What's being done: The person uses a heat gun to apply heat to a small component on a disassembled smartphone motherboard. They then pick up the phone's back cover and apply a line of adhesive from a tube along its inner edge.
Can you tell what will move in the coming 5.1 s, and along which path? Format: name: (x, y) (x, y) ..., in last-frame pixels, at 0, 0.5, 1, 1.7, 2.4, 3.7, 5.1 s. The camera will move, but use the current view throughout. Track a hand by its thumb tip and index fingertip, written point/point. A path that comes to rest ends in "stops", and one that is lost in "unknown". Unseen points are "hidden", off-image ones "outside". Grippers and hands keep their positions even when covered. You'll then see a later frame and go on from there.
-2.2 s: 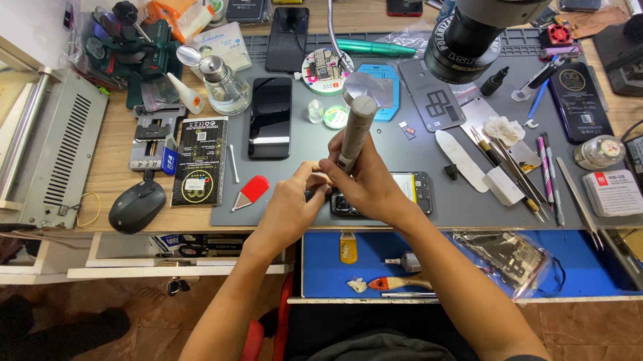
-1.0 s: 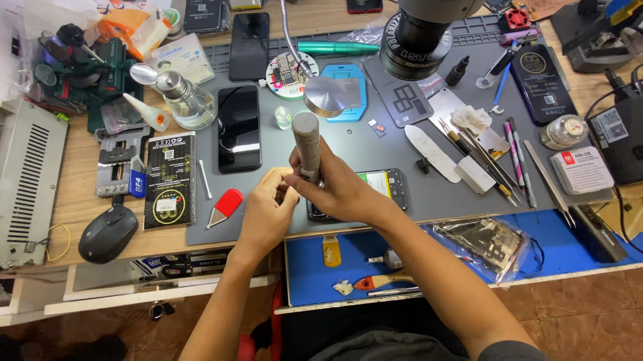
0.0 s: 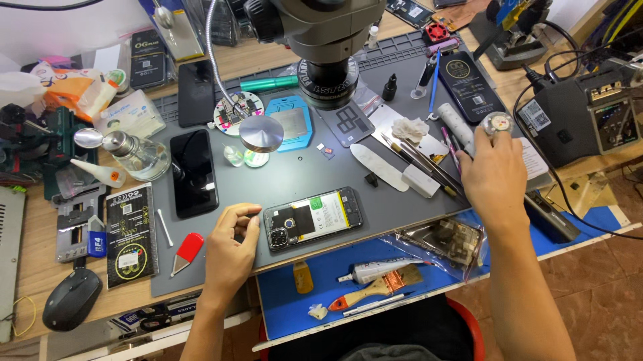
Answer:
dark grey phone back cover: (344, 117) (346, 118) (361, 104) (305, 217) (302, 220) (298, 215) (244, 243)
left hand: (254, 219)/(261, 211) (253, 220)/(260, 210) (253, 218)/(258, 212) (262, 224)/(254, 194) (257, 222)/(247, 196) (252, 221)/(246, 199) (218, 229)/(261, 202)
right hand: (458, 154)/(478, 133) (370, 118)/(379, 119) (393, 103)/(385, 97) (358, 217)/(348, 209) (362, 221)/(342, 215) (353, 225)/(311, 230) (382, 278)/(373, 251)

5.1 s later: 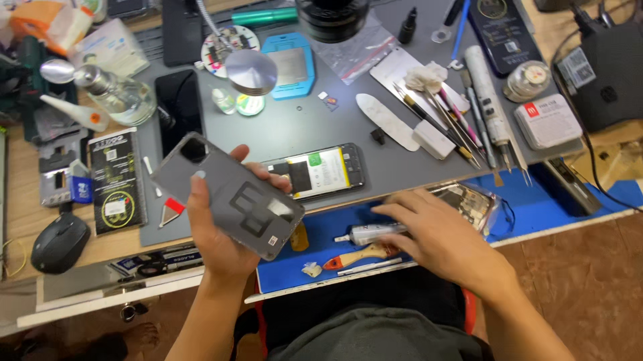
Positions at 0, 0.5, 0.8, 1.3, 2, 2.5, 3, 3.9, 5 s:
dark grey phone back cover: (228, 196) (220, 225) (206, 221) (214, 229) (258, 221) (270, 225) (268, 226) (271, 229) (277, 228)
white adhesive tube with red and black label: (378, 233) (369, 221) (340, 216) (325, 221) (355, 233) (327, 252) (325, 253) (326, 249) (334, 230)
left hand: (196, 178)/(247, 151) (172, 207)/(261, 203) (153, 203)/(213, 182) (161, 203)/(219, 186) (224, 162)/(307, 197) (238, 165)/(312, 207) (237, 166)/(311, 210) (238, 166)/(315, 212) (243, 170)/(320, 207)
right hand: (379, 240)/(372, 211) (389, 223)/(379, 216) (353, 218)/(343, 207) (321, 234)/(319, 202) (342, 256)/(347, 221) (308, 269)/(306, 240) (305, 268)/(303, 238) (307, 261)/(307, 236) (317, 239)/(319, 221)

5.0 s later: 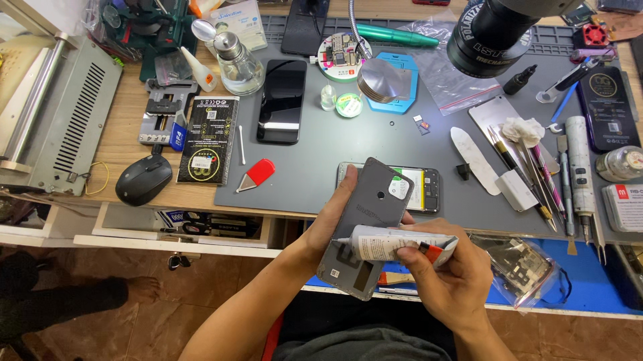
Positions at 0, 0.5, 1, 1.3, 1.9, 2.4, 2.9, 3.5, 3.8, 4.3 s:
dark grey phone back cover: (366, 227) (368, 230) (369, 232) (370, 234) (373, 236) (373, 239) (373, 241) stops
white adhesive tube with red and black label: (401, 246) (407, 238) (413, 235) (414, 235) (421, 232) (428, 226) (436, 221) (446, 213) (450, 211) (454, 210)
left hand: (352, 165)/(412, 220) (353, 168)/(410, 211) (357, 169)/(414, 218) (360, 172)/(410, 219) (361, 172)/(420, 225) (364, 176)/(424, 230) (364, 176)/(423, 244) (366, 179)/(430, 220) (367, 180)/(430, 221) (371, 180)/(433, 228)
right hand: (403, 248)/(408, 232) (412, 242)/(419, 227) (416, 238)/(421, 226) (418, 238)/(427, 228) (423, 233)/(431, 222) (432, 228)/(442, 218) (439, 223)/(449, 215) (450, 212)/(459, 211) (454, 210)/(462, 211) (458, 209)/(465, 208)

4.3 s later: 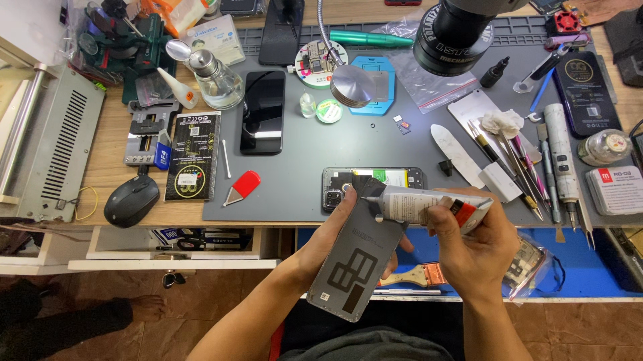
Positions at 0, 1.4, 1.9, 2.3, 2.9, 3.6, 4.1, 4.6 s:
dark grey phone back cover: (357, 249) (358, 247) (350, 241) (348, 239) (345, 234) (344, 231) stops
white adhesive tube with red and black label: (433, 208) (449, 195) (453, 195) (455, 195) (460, 198) (458, 199) (451, 202) (445, 204)
left hand: (348, 184)/(414, 227) (347, 185)/(407, 249) (340, 181)/(399, 243) (336, 179)/(396, 238) (328, 176)/(391, 232) (323, 180)/(388, 227) (322, 179)/(385, 225) (320, 178)/(384, 222)
right hand: (436, 206)/(444, 205) (452, 193)/(463, 189) (457, 193)/(466, 192) (458, 194)/(469, 192) (462, 196)/(473, 193) (460, 198)/(471, 197) (452, 201)/(463, 197) (445, 206)/(456, 200)

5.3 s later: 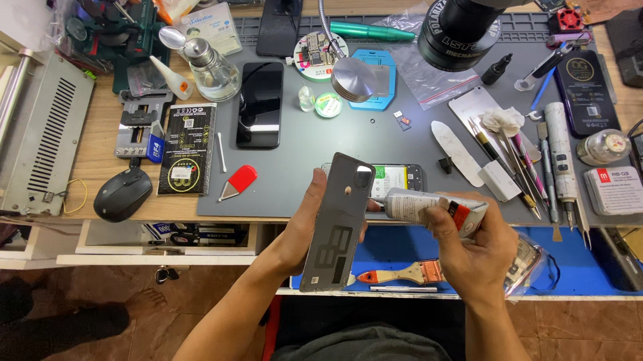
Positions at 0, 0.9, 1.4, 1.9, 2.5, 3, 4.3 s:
dark grey phone back cover: (338, 222) (332, 217) (329, 214) (326, 212) (319, 208) (313, 200) (291, 188)
white adhesive tube with red and black label: (434, 211) (422, 218) (419, 221) (413, 227) (405, 234) (398, 238) (387, 250)
left hand: (315, 171)/(380, 210) (307, 167)/(373, 203) (303, 165)/(370, 199) (296, 161)/(364, 201) (289, 159)/(356, 193) (278, 155)/(347, 184) (245, 147)/(323, 164)
right hand: (435, 212)/(447, 203) (423, 219)/(435, 208) (418, 223)/(429, 215) (412, 229)/(424, 220) (404, 237)/(414, 226) (397, 239)/(407, 232) (387, 252)/(398, 240)

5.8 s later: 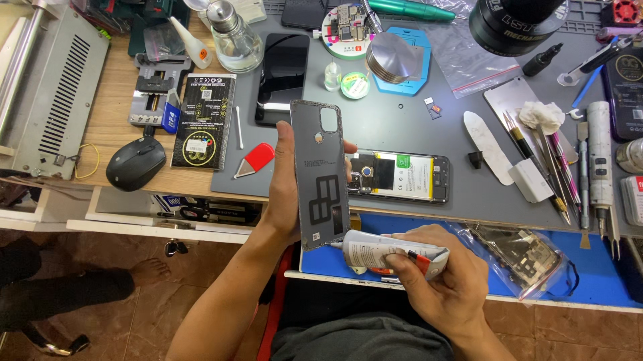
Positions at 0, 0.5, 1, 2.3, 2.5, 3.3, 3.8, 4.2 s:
dark grey phone back cover: (321, 173) (327, 176) (355, 214) (358, 219) (358, 218) (351, 211) (349, 209) (357, 215)
white adhesive tube with red and black label: (394, 254) (386, 258) (478, 196) (469, 188) (464, 191) (455, 201) (461, 199) (455, 200)
left hand: (279, 126)/(356, 152) (288, 129)/(362, 155) (339, 153)/(404, 208) (345, 158)/(407, 214) (345, 158)/(407, 214) (335, 150)/(400, 202) (330, 148)/(397, 200) (342, 158)/(397, 207)
right hand: (394, 258)/(406, 240) (388, 262)/(395, 241) (486, 200)/(494, 195) (476, 188)/(481, 181) (471, 191)/(479, 188) (458, 202)/(469, 197) (465, 199)/(474, 198) (457, 201)/(467, 198)

